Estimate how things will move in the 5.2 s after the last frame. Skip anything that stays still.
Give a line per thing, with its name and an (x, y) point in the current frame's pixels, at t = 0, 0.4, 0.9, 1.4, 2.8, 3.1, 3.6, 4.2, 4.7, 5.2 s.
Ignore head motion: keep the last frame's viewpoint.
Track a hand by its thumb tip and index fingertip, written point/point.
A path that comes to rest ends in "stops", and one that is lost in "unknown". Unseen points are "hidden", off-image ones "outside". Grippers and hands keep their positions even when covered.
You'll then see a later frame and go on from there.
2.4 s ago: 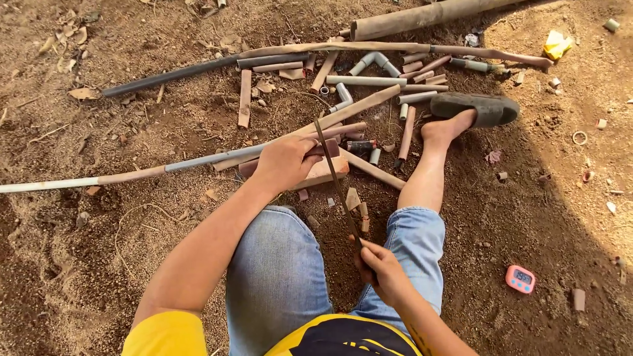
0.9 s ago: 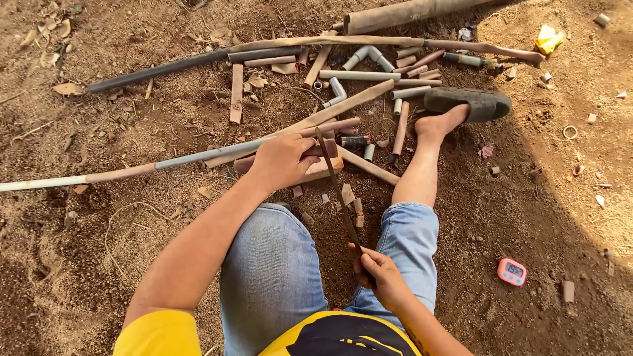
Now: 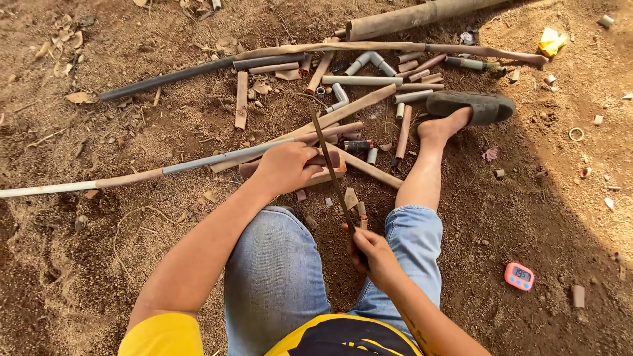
hand saw with thin blade and black handle: (335, 182) (336, 191) (331, 181) (340, 187) (336, 184) (337, 192) (332, 171) (337, 186) (339, 184) (345, 197)
right hand: (357, 233)/(344, 228) (357, 250)/(344, 243) (347, 221)/(335, 217) (359, 225)/(345, 226) (352, 222)/(338, 219) (355, 246)/(342, 245) (351, 216)/(338, 214) (354, 217)/(340, 218) (360, 231)/(346, 228) (365, 249)/(351, 245)

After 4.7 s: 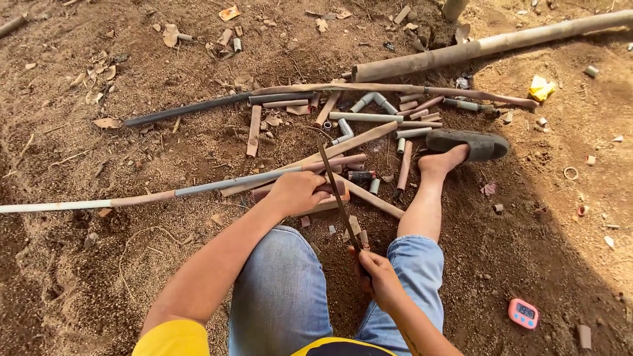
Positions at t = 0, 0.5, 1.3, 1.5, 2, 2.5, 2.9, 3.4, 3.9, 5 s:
hand saw with thin blade and black handle: (342, 209) (348, 221) (338, 205) (334, 201) (336, 185) (343, 207) (346, 195) (335, 183) (332, 178) (333, 207)
left hand: (325, 194)/(320, 184) (325, 185)/(321, 177) (323, 201)/(316, 194) (324, 189)/(314, 187) (325, 195)/(321, 184) (326, 194)/(318, 183) (325, 186)/(315, 177) (320, 189)/(311, 179) (319, 190)/(307, 181) (316, 192)/(303, 185)
right hand: (362, 255)/(349, 253) (368, 274)/(354, 269) (358, 252)/(343, 249) (351, 239)/(335, 252) (353, 230)/(348, 253) (364, 249)/(353, 268) (367, 260)/(369, 226) (365, 247)/(357, 215) (358, 244)/(353, 210) (356, 267)/(353, 228)

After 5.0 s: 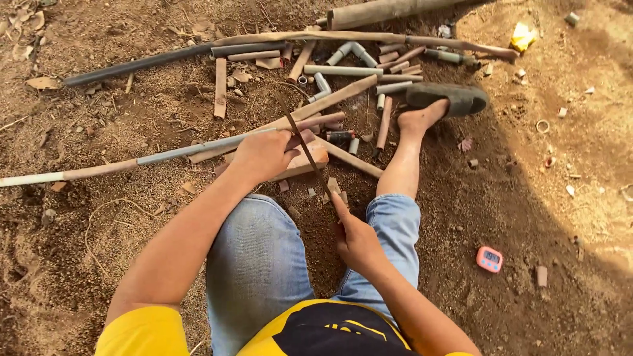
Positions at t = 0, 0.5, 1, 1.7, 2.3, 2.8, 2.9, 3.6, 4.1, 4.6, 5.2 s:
hand saw with thin blade and black handle: (315, 168) (315, 157) (317, 176) (319, 181) (319, 176) (328, 153) (339, 156) (326, 159) (318, 132) (327, 143) (328, 130)
short dark reddish-brown pipe: (265, 153) (270, 156) (265, 154) (270, 153) (269, 145) (277, 134) (288, 128) (265, 134) (269, 130) (272, 117) (276, 127)
left hand: (296, 152)/(282, 146) (300, 157)/(288, 151) (289, 150)/(280, 148) (293, 155)/(282, 156) (290, 146)/(284, 146) (308, 133)/(295, 136) (317, 128)/(304, 130) (283, 128)/(280, 131) (292, 124)/(289, 131) (302, 113)/(294, 113) (298, 118)/(298, 121)
right hand: (337, 228)/(335, 189) (347, 219)/(339, 201) (348, 228)/(337, 210) (346, 231)/(337, 212) (346, 223)/(336, 205) (347, 188)/(339, 176) (354, 185)/(347, 174) (341, 206)/(336, 166) (348, 200)/(342, 166) (352, 205)/(349, 171) (354, 198)/(351, 161)

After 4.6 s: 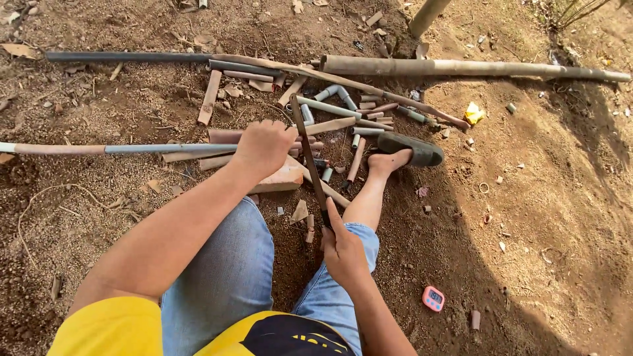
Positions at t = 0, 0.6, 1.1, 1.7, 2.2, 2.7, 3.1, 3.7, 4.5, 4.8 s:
hand saw with thin blade and black handle: (313, 170) (316, 158) (307, 148) (300, 147) (305, 191) (303, 184) (306, 161) (307, 185) (304, 180) (299, 150)
short dark reddish-brown pipe: (260, 138) (262, 148) (267, 154) (258, 155) (250, 153) (250, 153) (263, 155) (248, 145) (254, 152) (258, 162)
left hand: (290, 139)/(282, 138) (284, 143)/(284, 145) (289, 150)/(287, 153) (283, 151)/(277, 154) (271, 146)/(266, 149) (268, 147)/(266, 151) (287, 149)/(286, 154) (275, 137)/(266, 139) (274, 145)/(272, 146) (284, 153)/(280, 158)
right hand: (329, 231)/(329, 199) (333, 224)/(334, 190) (324, 210)/(323, 177) (316, 219)/(321, 186) (322, 257)/(323, 227) (320, 239)/(317, 205) (323, 219)/(319, 187) (325, 253)/(326, 220) (325, 247)/(323, 214) (318, 210)/(315, 180)

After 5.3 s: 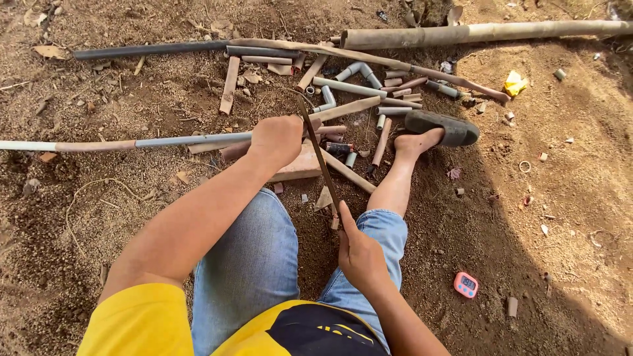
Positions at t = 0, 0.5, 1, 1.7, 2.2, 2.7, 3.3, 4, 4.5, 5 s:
hand saw with thin blade and black handle: (322, 168) (318, 159) (319, 172) (340, 169) (336, 168) (334, 107) (335, 175) (322, 101) (324, 172) (333, 154)
short dark reddish-brown pipe: (270, 137) (268, 142) (262, 140) (281, 127) (281, 133) (298, 139) (280, 132) (287, 138) (275, 135) (287, 136)
left hand: (291, 131)/(287, 133) (289, 133)/(282, 138) (288, 133)/(279, 133) (303, 118)/(303, 115) (304, 123)/(300, 122) (325, 133)/(322, 133) (304, 124)/(297, 125) (312, 128)/(310, 129) (296, 127)/(292, 130) (319, 131)/(312, 134)
right hand: (343, 237)/(345, 204) (335, 224)/(336, 190) (344, 230)/(336, 196) (360, 238)/(361, 202) (357, 238)/(358, 203) (350, 172)/(350, 135) (354, 249)/(356, 216) (338, 165)/(339, 131) (342, 235)/(338, 203) (351, 215)/(351, 182)

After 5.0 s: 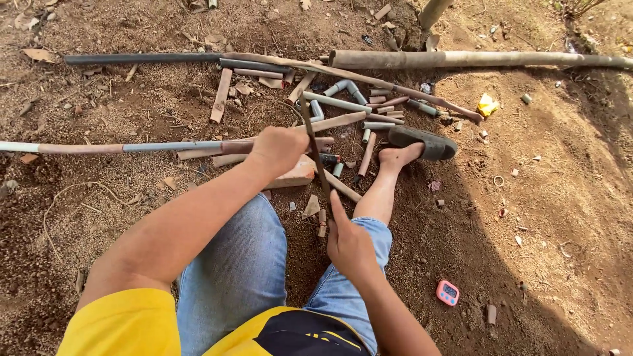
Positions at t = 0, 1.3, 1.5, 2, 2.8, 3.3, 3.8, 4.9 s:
hand saw with thin blade and black handle: (318, 163) (311, 181) (307, 179) (309, 184) (313, 123) (311, 178) (311, 114) (313, 166)
short dark reddish-brown pipe: (273, 145) (258, 142) (250, 141) (254, 148) (274, 154) (258, 143) (278, 156) (266, 150)
left hand: (304, 142)/(298, 145) (279, 135)/(276, 138) (271, 135)/(267, 135) (279, 137)/(267, 143) (298, 141)/(297, 146) (283, 137)/(275, 138) (306, 155)/(300, 155) (290, 145)/(284, 148)
right hand: (335, 223)/(335, 191) (330, 246)/(332, 214) (330, 236)/(328, 203) (329, 248)/(328, 219) (330, 183)/(329, 151) (337, 247)/(331, 214) (331, 182)/(330, 150) (335, 227)/(331, 195)

